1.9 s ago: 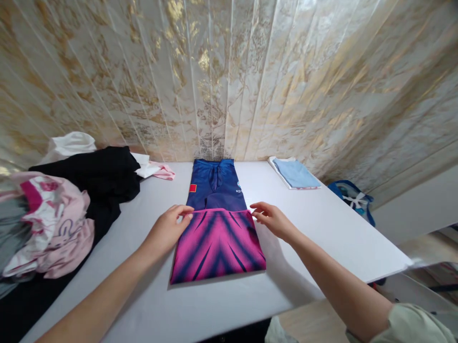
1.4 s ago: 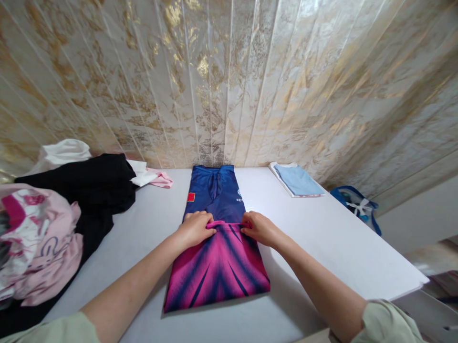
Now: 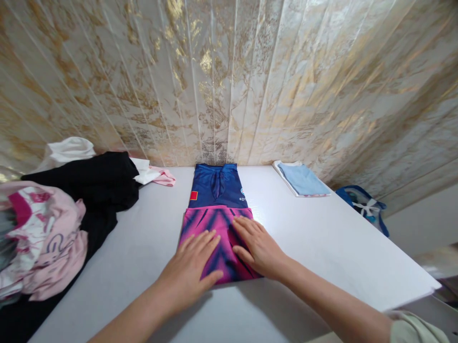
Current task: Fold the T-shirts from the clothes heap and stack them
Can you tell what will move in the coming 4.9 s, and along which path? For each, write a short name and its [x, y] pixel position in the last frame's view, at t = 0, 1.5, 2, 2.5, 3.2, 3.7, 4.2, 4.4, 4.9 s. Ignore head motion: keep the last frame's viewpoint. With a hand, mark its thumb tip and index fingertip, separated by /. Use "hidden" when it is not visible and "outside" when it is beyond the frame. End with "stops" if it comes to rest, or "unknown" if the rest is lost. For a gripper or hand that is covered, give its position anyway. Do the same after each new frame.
blue and pink sports T-shirt: [218, 221] [217, 258] [219, 276] [221, 261] [220, 242] [219, 242] [221, 232] stops
left hand: [217, 273]/[219, 239] [164, 341]/[187, 320] [190, 235]/[194, 241] [199, 212]/[199, 215] [199, 199]/[197, 203] [206, 200]/[206, 197] [256, 234]/[261, 241] [255, 233]/[260, 240] [256, 235]/[265, 234]
right hand: [233, 249]/[230, 224] [281, 311]/[267, 314] [258, 229]/[258, 234] [252, 216]/[247, 217] [246, 200]/[247, 201] [261, 207]/[257, 209] [264, 246]/[266, 241] [262, 245]/[262, 240] [264, 257]/[263, 257]

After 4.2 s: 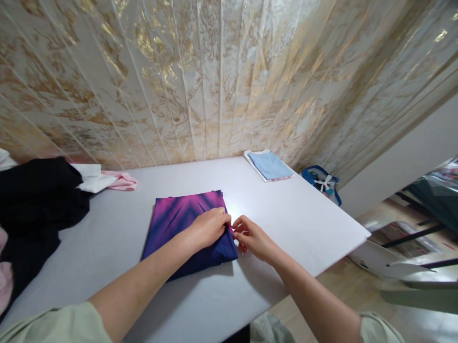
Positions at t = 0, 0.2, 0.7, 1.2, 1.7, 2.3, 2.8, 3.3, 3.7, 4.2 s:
blue and pink sports T-shirt: [188, 229] [188, 230] [189, 230] [191, 238] [193, 236] [187, 238] [188, 237] [190, 235] [179, 210] [179, 210]
left hand: [225, 224]/[230, 230] [223, 223]/[228, 229] [224, 225]/[233, 222] [185, 218]/[183, 205] [152, 205]/[155, 197] [134, 263]/[145, 250] [138, 279]/[153, 259] [202, 297]/[206, 253] [184, 240]/[190, 219] [190, 240]/[199, 222]
right hand: [232, 234]/[234, 229] [230, 234]/[230, 229] [232, 244]/[231, 244] [208, 215]/[203, 206] [214, 201]/[217, 189] [188, 228]/[184, 211] [189, 222]/[185, 208] [196, 202]/[198, 198] [188, 187]/[188, 182] [220, 225]/[209, 222]

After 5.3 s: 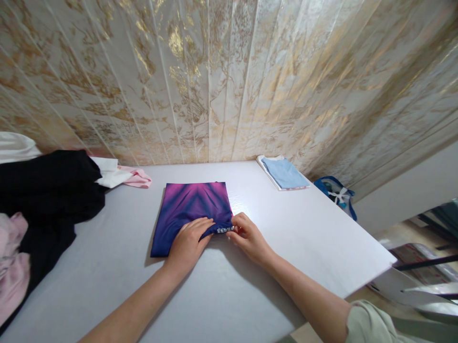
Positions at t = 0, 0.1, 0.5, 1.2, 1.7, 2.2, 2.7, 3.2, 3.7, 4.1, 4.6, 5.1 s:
left hand: [210, 232]/[216, 222] [209, 232]/[216, 221] [219, 237]/[227, 224] [225, 238]/[228, 222] [230, 238]/[228, 230] [228, 223]/[225, 228] [231, 221]/[230, 224] [239, 244]/[235, 223] [167, 262]/[170, 239] [149, 247]/[155, 231] [155, 244]/[160, 237] [156, 241]/[163, 237]
right hand: [227, 232]/[228, 231] [229, 229]/[230, 234] [231, 234]/[230, 234] [231, 233]/[225, 231] [237, 224]/[233, 222] [237, 226]/[228, 219] [237, 229]/[229, 231] [220, 225]/[214, 211] [217, 213]/[212, 200] [179, 209]/[176, 196] [171, 190]/[167, 186] [170, 186]/[170, 187]

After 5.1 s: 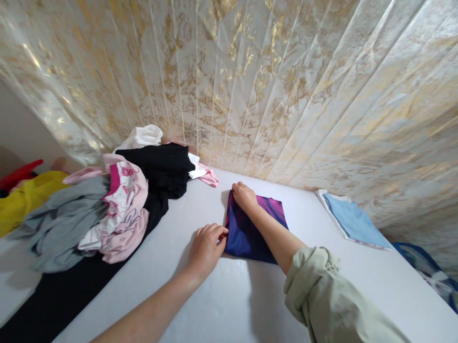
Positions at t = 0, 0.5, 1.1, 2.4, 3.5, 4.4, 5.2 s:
left hand: [224, 237]/[230, 237] [224, 237]/[232, 236] [224, 236]/[232, 236] [224, 240]/[230, 246] [257, 209]/[253, 197] [258, 226]/[252, 210] [253, 271]/[260, 243]
right hand: [236, 191]/[234, 191] [236, 191]/[234, 192] [236, 192]/[234, 192] [240, 187]/[240, 189] [266, 208]/[271, 199] [264, 226]/[265, 210] [270, 280]/[267, 246]

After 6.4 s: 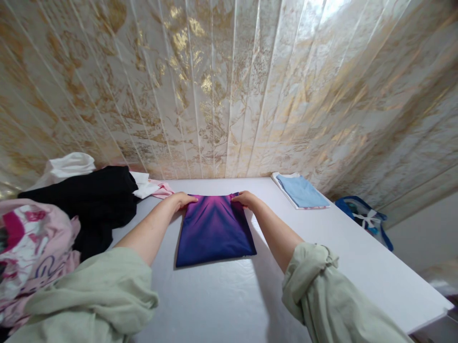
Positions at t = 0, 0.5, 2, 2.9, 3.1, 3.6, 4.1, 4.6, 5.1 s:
blue and pink sports T-shirt: [215, 229] [216, 172] [217, 228] [206, 230] stops
left hand: [202, 201]/[195, 201] [193, 158]/[193, 146] [216, 256]/[223, 255] [217, 212]/[219, 205] [217, 231]/[219, 235] [227, 254]/[228, 253] [236, 264]/[230, 258] [237, 274]/[238, 249] [180, 231]/[178, 232]
right hand: [231, 201]/[234, 200] [244, 159]/[242, 154] [232, 200]/[230, 198] [245, 238]/[240, 237] [243, 240]/[243, 245] [238, 244]/[236, 242] [233, 247]/[237, 251] [242, 243]/[237, 229] [239, 243]/[228, 236]

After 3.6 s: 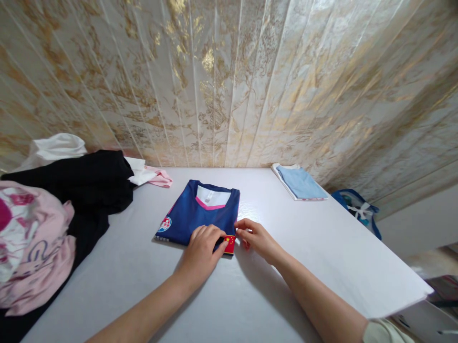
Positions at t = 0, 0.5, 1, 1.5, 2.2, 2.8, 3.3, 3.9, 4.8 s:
blue and pink sports T-shirt: [203, 217] [202, 216] [203, 218] [204, 219] [204, 219] [204, 220] [203, 226] [204, 229] [205, 230]
left hand: [226, 241]/[227, 240] [234, 251]/[229, 245] [235, 260]/[236, 236] [177, 219]/[176, 219] [172, 215]/[168, 218] [171, 218]/[165, 232] [173, 225]/[163, 241] [175, 221]/[174, 207] [191, 205]/[187, 193]
right hand: [236, 232]/[234, 230] [231, 235]/[235, 239] [241, 231]/[236, 218] [237, 232]/[226, 224] [236, 231]/[226, 224] [239, 227]/[235, 220] [239, 228]/[235, 217] [235, 227]/[235, 210] [224, 209]/[227, 195]

